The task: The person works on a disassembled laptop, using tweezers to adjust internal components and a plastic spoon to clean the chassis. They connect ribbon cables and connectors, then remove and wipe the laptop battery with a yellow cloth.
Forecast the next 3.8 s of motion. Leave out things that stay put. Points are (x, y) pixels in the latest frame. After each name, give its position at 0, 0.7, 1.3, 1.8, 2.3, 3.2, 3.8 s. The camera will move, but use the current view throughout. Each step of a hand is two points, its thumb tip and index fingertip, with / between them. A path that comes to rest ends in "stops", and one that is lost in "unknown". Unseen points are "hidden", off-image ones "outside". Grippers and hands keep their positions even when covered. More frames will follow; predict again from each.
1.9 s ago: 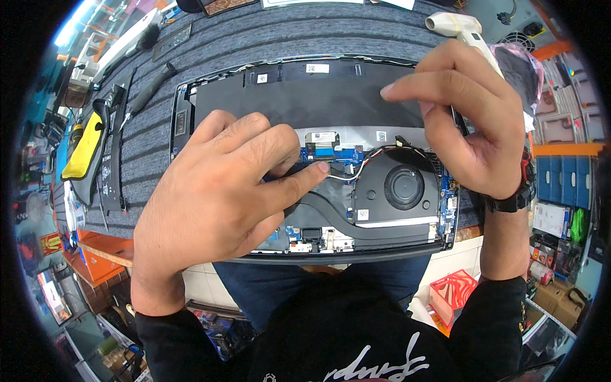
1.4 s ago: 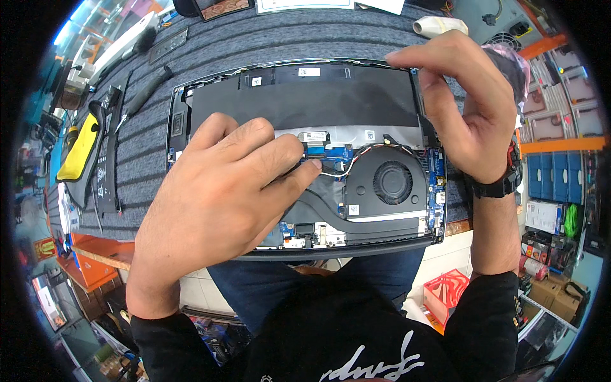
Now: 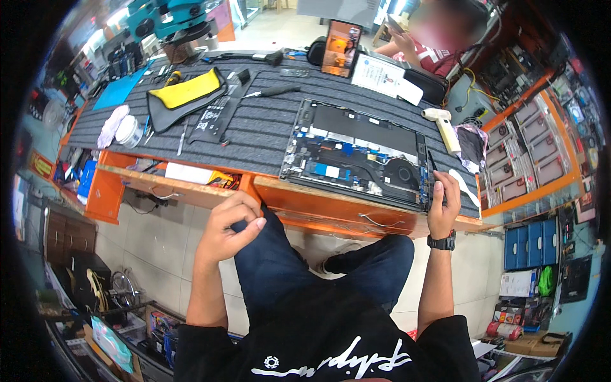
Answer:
black laptop battery: (220, 110) (220, 110) (236, 99) (220, 98) (234, 91) (206, 126) (152, 152)
left hand: (262, 223)/(253, 226) (221, 231)/(217, 235) (245, 116)/(217, 101) (229, 93)/(218, 106) (224, 128)/(207, 102) (199, 175)/(175, 126) (153, 195)/(144, 173)
right hand: (437, 184)/(435, 174) (418, 199)/(417, 182) (399, 225)/(402, 206) (361, 215)/(359, 195) (303, 67)/(301, 53) (238, 86)/(247, 82) (249, 145)/(250, 139)

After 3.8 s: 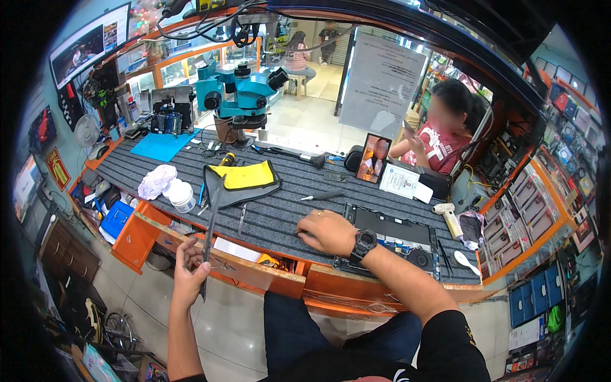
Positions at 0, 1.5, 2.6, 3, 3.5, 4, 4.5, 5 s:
black laptop battery: (211, 224) (268, 282) (227, 291) (213, 287) (236, 250) (254, 252) (279, 221) (272, 214)
yellow and grey cloth: (244, 180) (244, 180) (244, 180) (243, 177) (279, 267) (294, 271) (297, 264) (287, 262)
left hand: (209, 263)/(195, 239) (196, 276)/(251, 262) (188, 279)/(233, 260) (175, 281)/(220, 261) (200, 252)/(250, 223) (218, 272)/(257, 246) (247, 261)/(296, 235) (248, 252)/(285, 217)
right hand: (303, 236)/(303, 231) (289, 299)/(272, 288) (274, 177)/(291, 180) (266, 157)/(271, 162) (294, 307)/(277, 270) (274, 330)/(276, 305) (277, 313)/(286, 254) (274, 311)/(277, 247)

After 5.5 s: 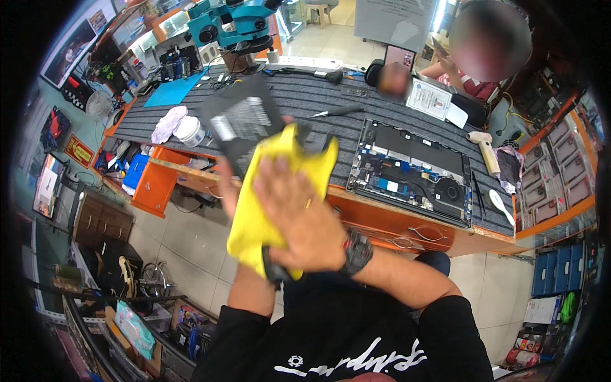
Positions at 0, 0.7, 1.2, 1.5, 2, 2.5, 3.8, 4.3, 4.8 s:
black laptop battery: (250, 134) (243, 143) (290, 167) (267, 170) (233, 141) (259, 116) (188, 180) (216, 175) (251, 160)
yellow and grey cloth: (277, 196) (289, 190) (342, 203) (382, 186) (287, 173) (282, 176) (243, 177) (272, 222) (276, 227)
left hand: (214, 169)/(267, 125) (201, 143)/(243, 111) (228, 142)/(305, 118) (208, 152)/(282, 117) (237, 171)/(290, 132) (234, 173)/(269, 131) (154, 185)/(224, 99) (148, 156)/(201, 103) (204, 149)/(260, 118)
right hand: (258, 237)/(251, 152) (295, 228)/(275, 185) (351, 193)/(336, 177) (379, 215)/(374, 174) (273, 242)/(261, 161) (270, 237)/(254, 160) (254, 262)/(223, 186) (280, 280)/(247, 228) (295, 264)/(259, 244)

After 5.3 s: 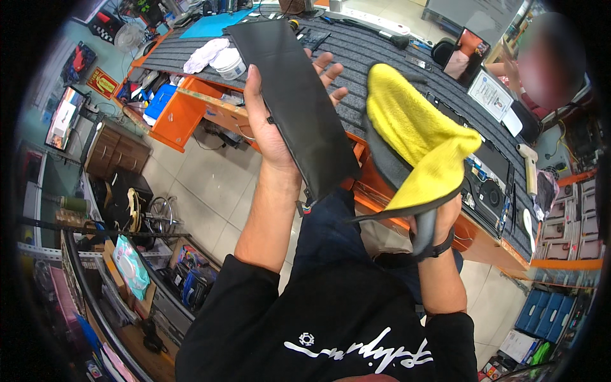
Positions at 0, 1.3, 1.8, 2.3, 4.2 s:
black laptop battery: (296, 110) hidden (295, 70) (283, 101) (205, 122)
yellow and grey cloth: (418, 153) (322, 121) (300, 159) (307, 174) (281, 161)
left hand: (245, 73)/(307, 54) (254, 100)/(319, 63) (249, 91)/(302, 57) (239, 89)/(298, 59) (172, 165)/(228, 67)
right hand: (436, 171)/(410, 141) (285, 158)/(302, 75) (274, 194)/(269, 125) (301, 225)/(288, 178) (270, 217)/(249, 153)

